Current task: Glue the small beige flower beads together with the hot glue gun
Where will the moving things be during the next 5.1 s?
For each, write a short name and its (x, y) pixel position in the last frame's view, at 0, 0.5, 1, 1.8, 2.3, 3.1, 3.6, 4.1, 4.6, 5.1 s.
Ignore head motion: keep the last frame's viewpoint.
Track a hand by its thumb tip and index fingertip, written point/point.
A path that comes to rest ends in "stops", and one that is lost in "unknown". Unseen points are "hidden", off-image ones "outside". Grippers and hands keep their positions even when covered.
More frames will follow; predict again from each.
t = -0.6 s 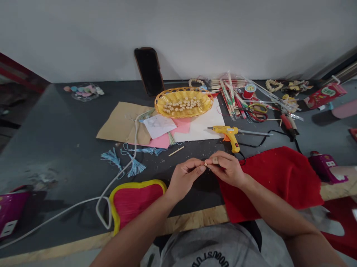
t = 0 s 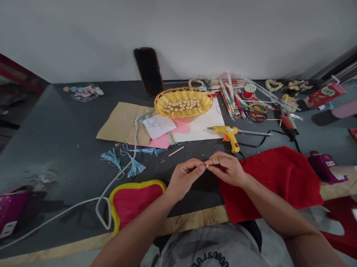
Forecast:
small beige flower bead piece: (206, 165) (205, 165) (206, 166) (205, 167) (204, 163) (192, 156) (188, 154) (189, 155) (186, 151) (185, 153)
left hand: (207, 167)/(208, 169) (205, 166)/(205, 169) (205, 166)/(206, 170) (206, 167)/(206, 171) (203, 163)/(204, 166) (192, 157)/(192, 159) (188, 156)/(188, 157) (190, 156)/(189, 157) (186, 154)/(186, 156) (185, 153)/(184, 156)
right hand: (209, 168)/(205, 166) (206, 171)/(206, 166) (207, 170)/(205, 167) (207, 170)/(205, 169) (208, 170)/(206, 162) (221, 154)/(225, 161) (216, 154)/(225, 166) (220, 151)/(218, 150) (223, 150)/(221, 148) (219, 156)/(218, 161)

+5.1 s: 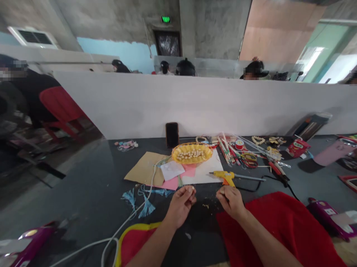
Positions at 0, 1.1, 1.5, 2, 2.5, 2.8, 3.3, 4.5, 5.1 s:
yellow hot glue gun: (226, 177) (226, 177) (228, 177) (235, 172) (223, 184) (219, 188) (218, 189) stops
right hand: (219, 193)/(219, 199) (236, 182)/(242, 193) (230, 185)/(236, 184) (231, 183)/(235, 180) (226, 195)/(219, 197) (223, 198)/(217, 203) (222, 199)/(218, 205) stops

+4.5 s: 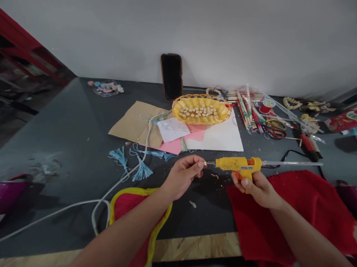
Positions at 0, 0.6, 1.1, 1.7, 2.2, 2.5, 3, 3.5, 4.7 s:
yellow hot glue gun: (242, 167) (241, 167) (241, 167) (248, 146) stops
small beige flower bead piece: (205, 163) (205, 162) (205, 162) (206, 164) (208, 166) (211, 168) (217, 175) (219, 178) (219, 178)
left hand: (205, 162)/(205, 166) (205, 162)/(204, 165) (206, 162)/(204, 166) (206, 163)/(205, 167) (209, 167)/(208, 169) (211, 168)/(209, 171) (220, 175)/(216, 179) (222, 177)/(218, 181) (220, 177)/(216, 182)
right hand: (242, 179)/(236, 185) (243, 180)/(234, 184) (244, 180)/(234, 183) (248, 154)/(247, 156) (242, 165)/(240, 164) (225, 185)/(223, 186) (229, 178)/(227, 180) (224, 180)/(222, 181) (224, 182)/(225, 181)

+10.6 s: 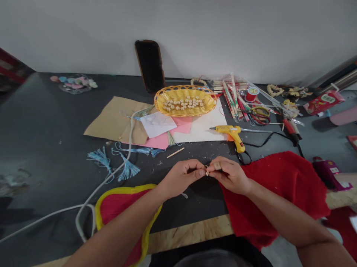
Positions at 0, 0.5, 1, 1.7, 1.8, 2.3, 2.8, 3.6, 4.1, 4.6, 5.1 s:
small beige flower bead piece: (207, 173) (207, 173) (207, 171) (207, 172) (208, 172) (208, 172) (215, 161) (215, 164) (215, 162) (214, 164) (213, 166)
left hand: (208, 170)/(203, 177) (208, 171)/(204, 177) (208, 169)/(205, 175) (208, 171)/(205, 176) (209, 171)/(205, 176) (208, 172)/(205, 177) (209, 173)/(204, 174) (201, 165)/(195, 176) (202, 168)/(198, 174) (206, 172)/(197, 178) (206, 172)/(203, 173)
right hand: (209, 173)/(207, 173) (210, 173)/(206, 172) (211, 172)/(207, 172) (211, 173)/(209, 172) (210, 174)/(209, 172) (211, 173)/(208, 172) (216, 163)/(214, 162) (215, 165)/(213, 165) (217, 164)/(214, 163) (216, 166)/(214, 165) (214, 168)/(212, 167)

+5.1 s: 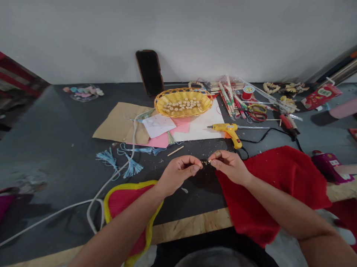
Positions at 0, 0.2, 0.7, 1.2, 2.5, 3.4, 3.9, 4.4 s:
small beige flower bead piece: (210, 161) (209, 161) (210, 161) (210, 162) (204, 167) (204, 168) (204, 169) (204, 171)
left hand: (202, 166)/(201, 168) (202, 169)/(198, 171) (200, 165)/(194, 171) (202, 170)/(196, 169) (207, 169)/(204, 172) stops
right hand: (210, 162)/(209, 162) (210, 161)/(209, 163) (210, 162)/(209, 163) (210, 161)/(209, 162) (206, 168)/(205, 168) (205, 170)/(207, 172) (205, 171)/(207, 173) (205, 173)/(208, 175)

